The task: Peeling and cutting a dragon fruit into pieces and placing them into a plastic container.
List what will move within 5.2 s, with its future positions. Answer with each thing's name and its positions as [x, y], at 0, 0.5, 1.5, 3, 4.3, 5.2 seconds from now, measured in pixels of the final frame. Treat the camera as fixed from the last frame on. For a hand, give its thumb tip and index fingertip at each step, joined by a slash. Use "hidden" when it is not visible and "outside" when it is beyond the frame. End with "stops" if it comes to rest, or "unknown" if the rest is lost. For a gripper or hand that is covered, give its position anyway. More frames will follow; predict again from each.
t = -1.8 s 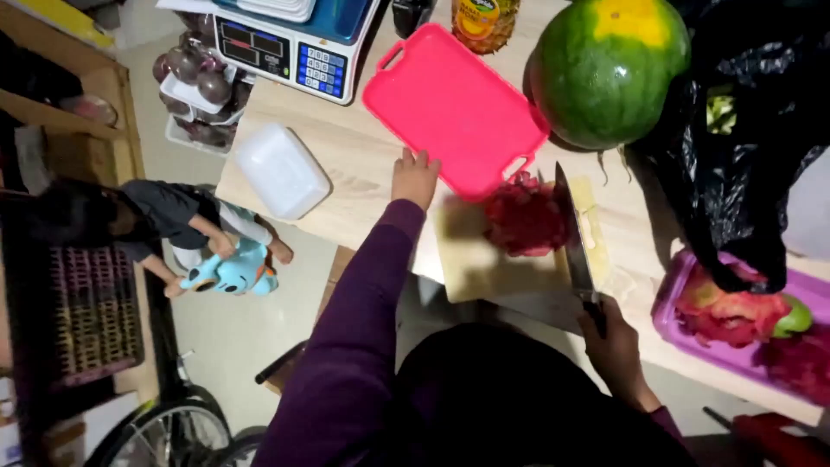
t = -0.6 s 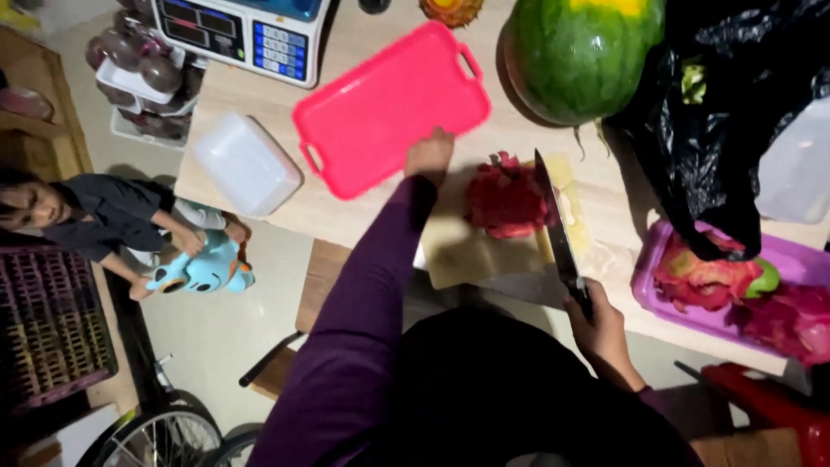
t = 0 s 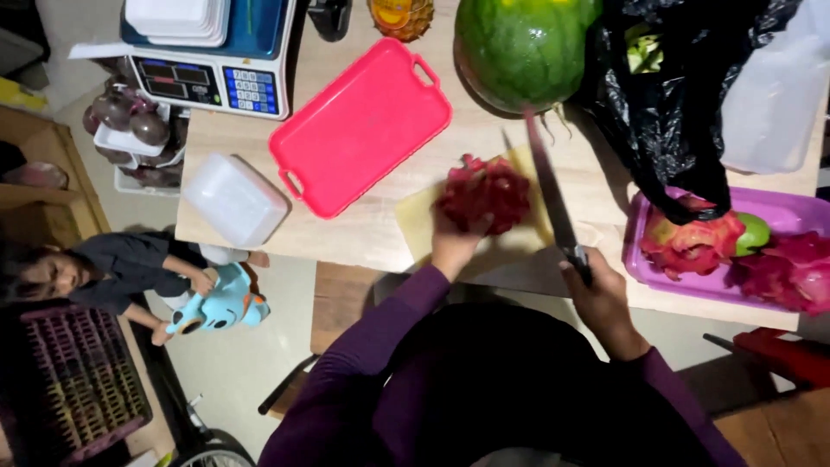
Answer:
large kitchen knife with black handle: [555, 201] [512, 219] [501, 201] [497, 224] [505, 218] [499, 218]
dragon fruit, cut down to a wedge: [484, 196] [480, 193] [481, 188] [474, 201] [504, 213] [455, 227]
left hand: [498, 206]/[453, 186] [488, 210]/[446, 187] [485, 210]/[448, 186] [479, 225]/[439, 197] [509, 247]/[468, 209] [433, 253]/[417, 232]
right hand: [561, 261]/[567, 251] [541, 275]/[552, 263] [528, 252]/[538, 238] [516, 268]/[521, 260] [518, 261]/[533, 257] [524, 262]/[531, 255]

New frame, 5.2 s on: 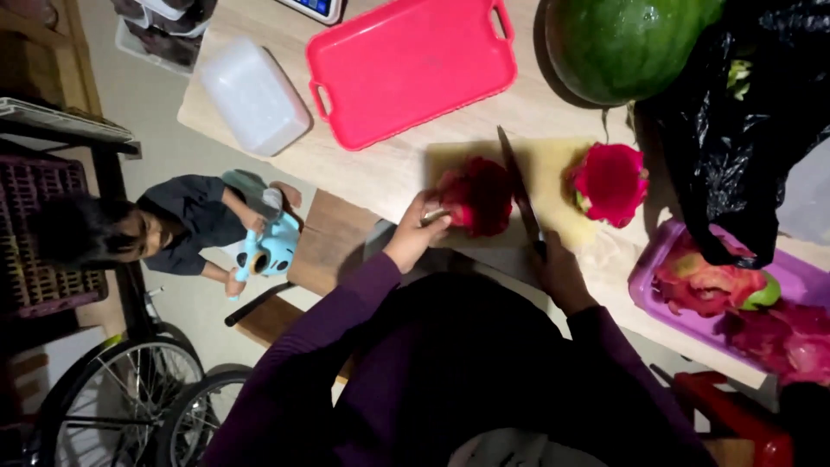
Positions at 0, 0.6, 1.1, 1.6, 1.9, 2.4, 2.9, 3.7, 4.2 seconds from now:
large kitchen knife with black handle: [524, 201] [560, 219] [524, 216] [520, 219] [502, 205] [499, 200] [513, 204] [513, 208] [516, 212]
dragon fruit, cut down to a wedge: [475, 197] [511, 191] [500, 184] [500, 184] [487, 186] [467, 193] [455, 206] [460, 186] [464, 181]
dragon fruit quarter: hidden hidden hidden hidden hidden [503, 172] [540, 168] [572, 166] [572, 166]
left hand: [449, 217]/[437, 191] [512, 185]/[499, 166] [476, 169]/[481, 175] [473, 161]/[471, 153] [457, 159]/[461, 161] [443, 165]/[458, 163] [423, 172]/[433, 192] [432, 170]/[442, 179] [438, 159]/[439, 157]
right hand: [534, 252]/[542, 248] [559, 271]/[571, 273] [534, 271]/[547, 271] [530, 268]/[543, 275] [516, 258]/[525, 253] [513, 246]/[518, 234] [525, 245]/[528, 241] [529, 256]/[536, 254] [523, 262]/[533, 261]

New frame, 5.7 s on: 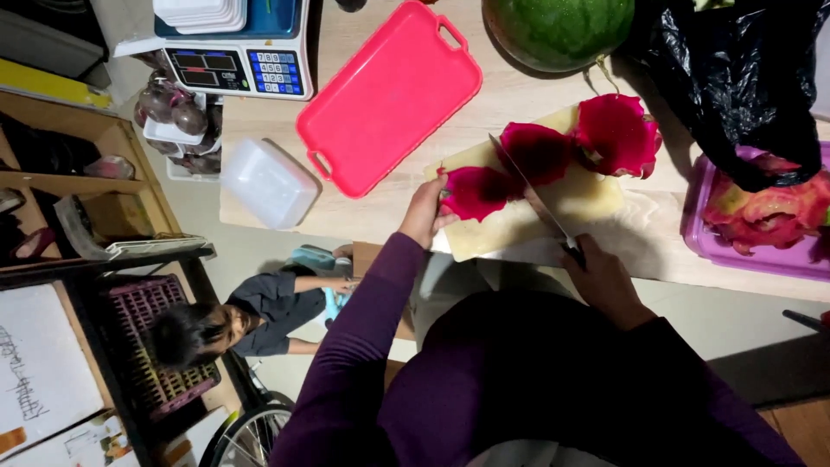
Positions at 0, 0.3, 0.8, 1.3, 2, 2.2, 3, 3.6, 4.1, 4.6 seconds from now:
large kitchen knife with black handle: [537, 201] [534, 202] [535, 202] [539, 203] [567, 154] [578, 88] [606, 56] [616, 68] [604, 65] [652, 57]
dragon fruit, cut down to a wedge: [476, 192] [476, 194] [482, 178] [481, 188] [471, 196] [480, 188] [475, 180] [478, 186] [481, 185] [519, 184]
left hand: [448, 170]/[449, 180] [442, 177]/[444, 183] [458, 148]/[452, 146] [467, 165]/[459, 173] [458, 204]/[460, 186] [454, 206]/[460, 176] [451, 211]/[441, 139] [445, 215]/[459, 157] [451, 204]/[467, 150] [478, 211]/[493, 154]
right hand: [559, 251]/[573, 248] [556, 251]/[572, 247] [559, 249]/[574, 246] [557, 254]/[570, 247] [551, 210]/[576, 216] [544, 163]/[558, 169] [537, 152]/[548, 156] [548, 149]/[554, 161] [539, 175]/[571, 155] [577, 164]/[590, 135]

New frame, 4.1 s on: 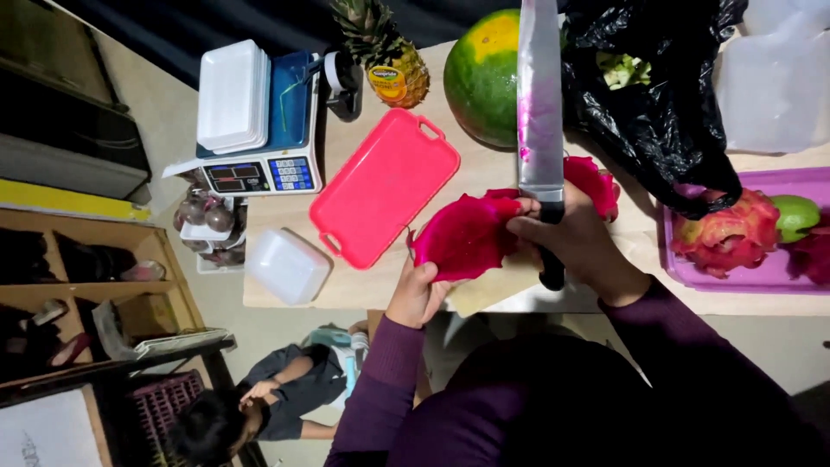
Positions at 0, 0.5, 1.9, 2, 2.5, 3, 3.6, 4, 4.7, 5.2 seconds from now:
large kitchen knife with black handle: [541, 136] [580, 126] [550, 139] [535, 140] [538, 121] [567, 119] [666, 110] [583, 111] [565, 165] [510, 208]
dragon fruit, cut down to a wedge: [464, 239] [499, 236] [412, 194] [421, 192] [457, 199] [471, 208] [543, 200] [485, 204] [388, 225] [357, 265]
left hand: [440, 258]/[450, 213] [465, 261]/[473, 214] [364, 218]/[417, 196] [371, 213]/[418, 195] [410, 225]/[444, 184] [429, 229]/[457, 206] [499, 206]/[526, 195] [424, 220]/[470, 207] [326, 242]/[392, 205] [299, 284]/[360, 236]
right hand: [510, 225]/[533, 205] [545, 213]/[549, 189] [523, 218]/[534, 214] [502, 218]/[516, 212] [495, 187]/[513, 184] [510, 199]/[533, 188] [579, 196]/[604, 189] [516, 192]/[538, 183] [615, 211]/[613, 199] [566, 216]/[573, 177]

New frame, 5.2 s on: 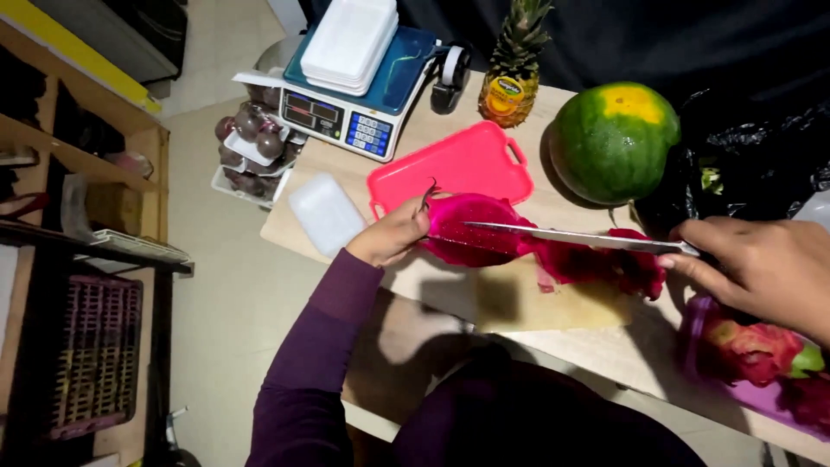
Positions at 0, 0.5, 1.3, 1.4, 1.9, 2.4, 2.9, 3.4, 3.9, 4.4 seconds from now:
large kitchen knife with black handle: [610, 241] [597, 258] [586, 274] [591, 275] [732, 265] [651, 183] [589, 199] [586, 191] [675, 160] [454, 205]
dragon fruit, cut down to a wedge: [475, 230] [469, 251] [472, 260] [473, 260] [487, 247] [527, 265] [550, 294] [569, 304] [568, 293] [439, 356]
left hand: [426, 221]/[475, 206] [420, 242]/[474, 223] [425, 248]/[468, 228] [426, 248]/[467, 226] [422, 226]/[486, 221] [471, 230]/[518, 230] [489, 252]/[513, 253] [509, 262]/[536, 262] [513, 267]/[530, 260] [386, 355]/[403, 342]
right hand: [668, 266]/[682, 236] [650, 284]/[675, 262] [677, 297]/[659, 280] [705, 297]/[649, 270] [785, 299]/[809, 302] [631, 262]/[642, 244] [593, 286]/[595, 260] [601, 293]/[594, 261] [671, 217]/[661, 216] [477, 255]/[480, 247]

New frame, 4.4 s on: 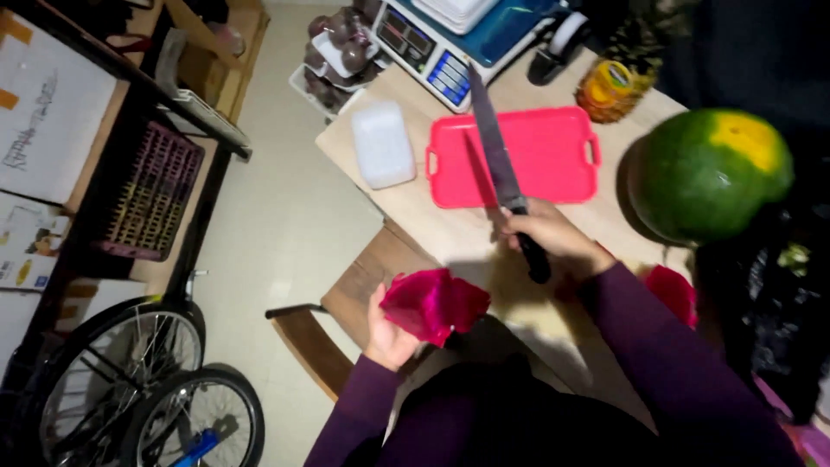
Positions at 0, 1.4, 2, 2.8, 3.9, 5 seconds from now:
large kitchen knife with black handle: [503, 171] [460, 171] [455, 210] [458, 207] [522, 190] [542, 174]
dragon fruit, cut down to a wedge: [431, 306] [321, 277] [336, 291] [337, 292] [420, 290] [432, 274]
clear plastic container: hidden [428, 219] [449, 235] [458, 239] [473, 218] [497, 199]
left hand: [384, 285]/[403, 280] [276, 267]/[299, 254] [291, 273]/[311, 263] [294, 271]/[314, 262] [388, 258]/[408, 262] [403, 242]/[431, 245]
right hand: [506, 229]/[511, 222] [476, 218]/[476, 212] [475, 226]/[483, 220] [480, 225]/[488, 214] [514, 235]/[520, 225] [534, 214]/[551, 213]

